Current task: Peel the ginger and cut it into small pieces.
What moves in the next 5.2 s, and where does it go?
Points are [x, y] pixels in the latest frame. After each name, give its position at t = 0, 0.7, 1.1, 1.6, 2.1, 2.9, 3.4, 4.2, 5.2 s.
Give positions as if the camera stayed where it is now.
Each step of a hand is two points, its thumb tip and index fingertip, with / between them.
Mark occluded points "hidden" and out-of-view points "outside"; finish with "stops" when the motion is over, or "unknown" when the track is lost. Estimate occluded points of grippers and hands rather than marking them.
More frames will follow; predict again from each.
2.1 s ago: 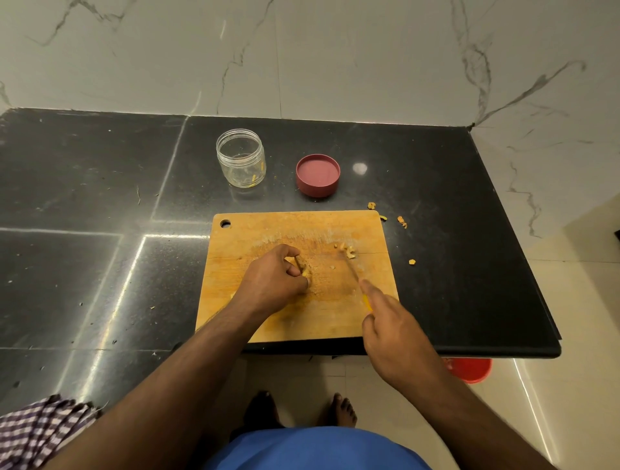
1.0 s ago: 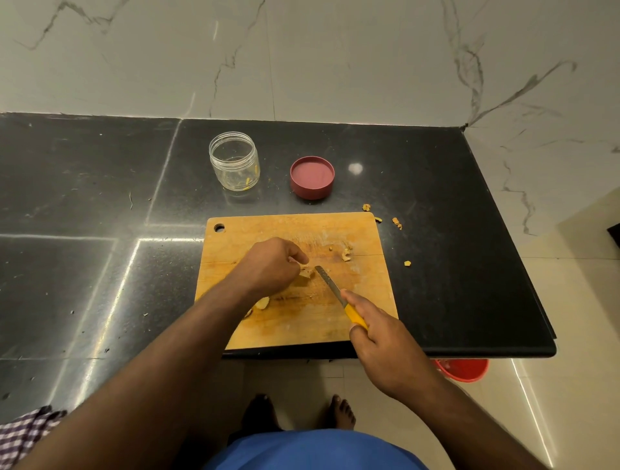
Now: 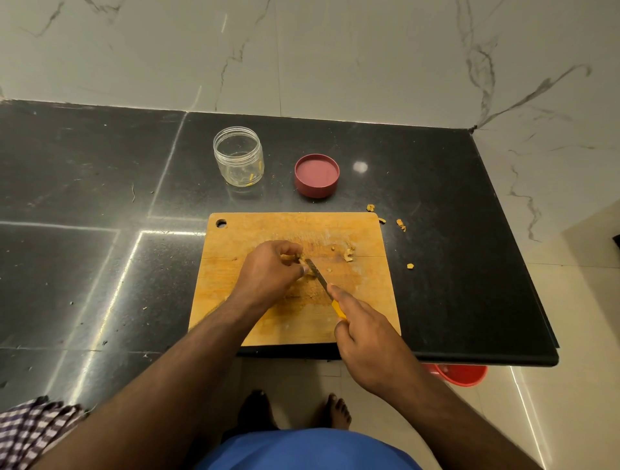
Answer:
yellow-handled knife: [331, 296] [343, 298] [338, 296] [333, 293] [359, 293] [340, 296] [335, 295] [329, 295] [364, 298]
left hand: [306, 265]/[301, 246] [308, 269]/[305, 259] [308, 268]/[312, 259] [308, 267]/[310, 257] [306, 268]/[309, 257] [306, 269]/[308, 257] [306, 268]/[307, 256] [306, 266]/[306, 256] [298, 257]/[298, 246]
right hand: [337, 313]/[328, 275] [347, 316]/[340, 278] [342, 315]/[336, 275] [338, 322]/[332, 281] [362, 317]/[358, 276] [344, 317]/[338, 276] [338, 316]/[333, 276] [334, 327]/[327, 285] [373, 319]/[365, 281]

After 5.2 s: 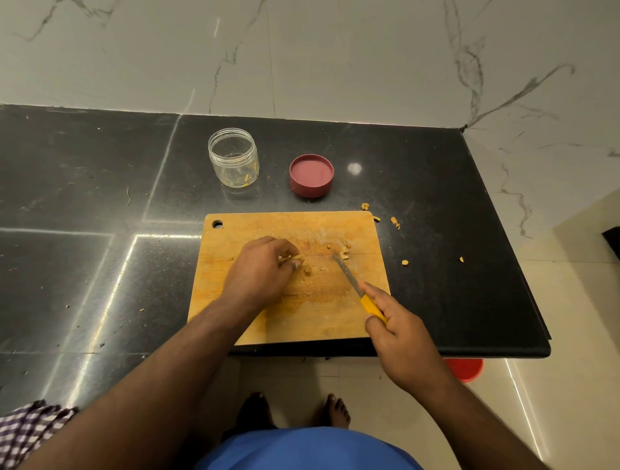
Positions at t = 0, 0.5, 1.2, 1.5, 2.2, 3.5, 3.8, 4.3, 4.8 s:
yellow-handled knife: [360, 294] [351, 303] [344, 302] [334, 301] [347, 297] [331, 286] [328, 287] [289, 281] [281, 303]
small ginger piece: [307, 270] [306, 269] [304, 267] [305, 270] hidden [304, 258] [306, 256] [278, 273] [239, 288]
left hand: [295, 255]/[294, 245] [301, 261]/[304, 248] [304, 263]/[306, 252] [302, 268]/[303, 261] [305, 270]/[302, 268] [300, 260]/[285, 253] [300, 261]/[283, 257] [276, 267]/[262, 261] [240, 291]/[234, 282]
right hand: [369, 314]/[361, 277] [360, 322]/[348, 288] [350, 320]/[341, 283] [340, 320]/[333, 282] [354, 317]/[345, 280] [340, 306]/[326, 267] [334, 306]/[320, 269] [307, 324]/[291, 285] [291, 317]/[278, 286]

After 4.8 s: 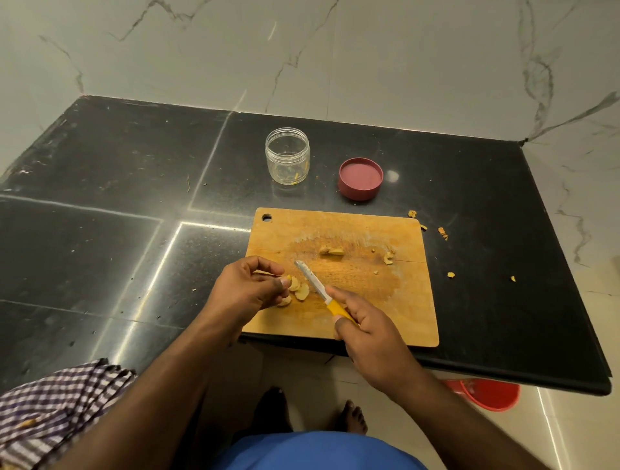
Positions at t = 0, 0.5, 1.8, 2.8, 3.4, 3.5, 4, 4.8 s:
yellow-handled knife: [327, 299] [323, 291] [329, 296] [334, 285] [343, 281] [341, 282] [337, 289] [341, 289]
small ginger piece: [288, 280] [299, 269] [303, 268] [312, 261] [319, 255] [318, 256] [318, 278] [304, 269]
left hand: [288, 282]/[282, 274] [294, 273]/[294, 262] [301, 272]/[296, 265] [312, 264]/[300, 265] [317, 259]/[302, 261] [317, 262]/[304, 263] [314, 269]/[306, 262] [304, 259]/[296, 252]
right hand: [337, 314]/[326, 282] [332, 311]/[321, 274] [334, 316]/[324, 278] [342, 302]/[332, 266] [348, 299]/[339, 262] [347, 300]/[337, 263] [343, 306]/[332, 271] [347, 305]/[337, 275]

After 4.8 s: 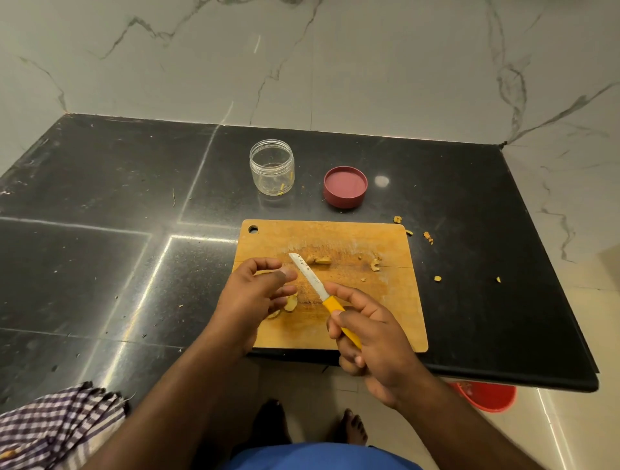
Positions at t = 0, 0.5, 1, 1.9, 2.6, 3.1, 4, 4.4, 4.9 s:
yellow-handled knife: [326, 298] [340, 302] [368, 301] [410, 298] [378, 308] [376, 308] stops
large ginger piece: [319, 261] [319, 261] [319, 261] [330, 272] [329, 272] [329, 270] [330, 268] [325, 267] [330, 269]
small ginger piece: [290, 280] [292, 292] hidden hidden hidden hidden hidden hidden hidden
left hand: [289, 270]/[282, 263] [290, 283]/[287, 287] [304, 258]/[309, 248] [319, 265]/[332, 252] [327, 280]/[335, 250] [323, 276]/[327, 260] [333, 268]/[320, 250] [329, 272]/[318, 244] [326, 266]/[325, 259]
right hand: [333, 315]/[321, 285] [348, 317]/[338, 286] [376, 318]/[367, 284] [416, 318]/[407, 285] [384, 327]/[376, 293] [380, 326]/[374, 292] [373, 328]/[365, 294] [382, 325]/[374, 290] [377, 327]/[369, 293]

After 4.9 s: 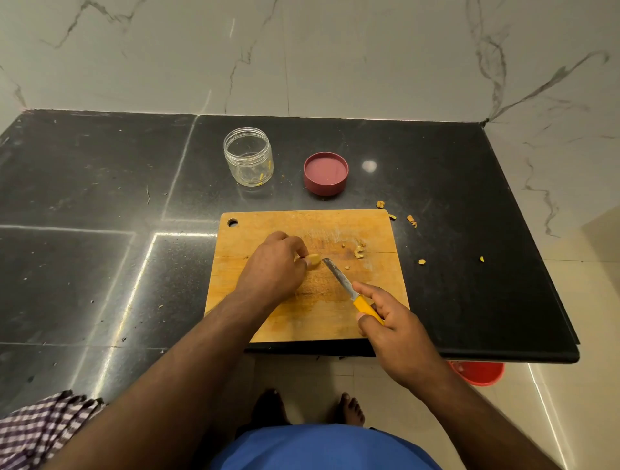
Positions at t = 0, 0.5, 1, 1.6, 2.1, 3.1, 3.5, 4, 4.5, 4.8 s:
yellow-handled knife: [356, 297] [350, 298] [352, 297] [337, 288] [327, 280] [322, 279] [321, 278] [316, 272] [335, 293] [345, 295]
flat ginger slice: hidden hidden hidden hidden hidden hidden hidden hidden [315, 263] [333, 248]
right hand: [361, 315]/[352, 281] [357, 315]/[346, 281] [359, 315]/[348, 281] [342, 306]/[334, 269] [338, 310]/[327, 270] [333, 311]/[320, 271] [332, 308]/[318, 269] [329, 302]/[317, 263] [350, 322]/[339, 282] [355, 317]/[344, 279]

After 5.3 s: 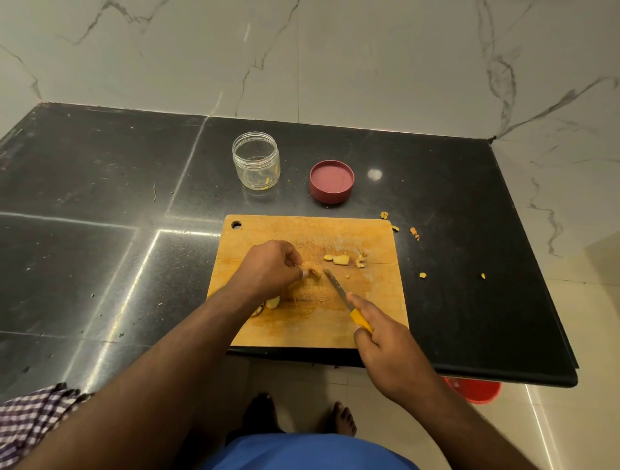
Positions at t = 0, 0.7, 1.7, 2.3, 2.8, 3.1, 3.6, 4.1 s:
yellow-handled knife: [350, 305] [346, 308] [335, 291] [331, 288] [320, 275] [332, 280] [324, 271] [320, 268]
left hand: [306, 268]/[301, 260] [315, 261]/[314, 251] [310, 264]/[309, 253] stops
right hand: [355, 322]/[346, 286] [351, 322]/[345, 287] [337, 307]/[333, 272] [331, 304]/[330, 267] [326, 304]/[322, 265] [335, 300]/[330, 264] [334, 299]/[324, 261] [335, 295]/[321, 258]

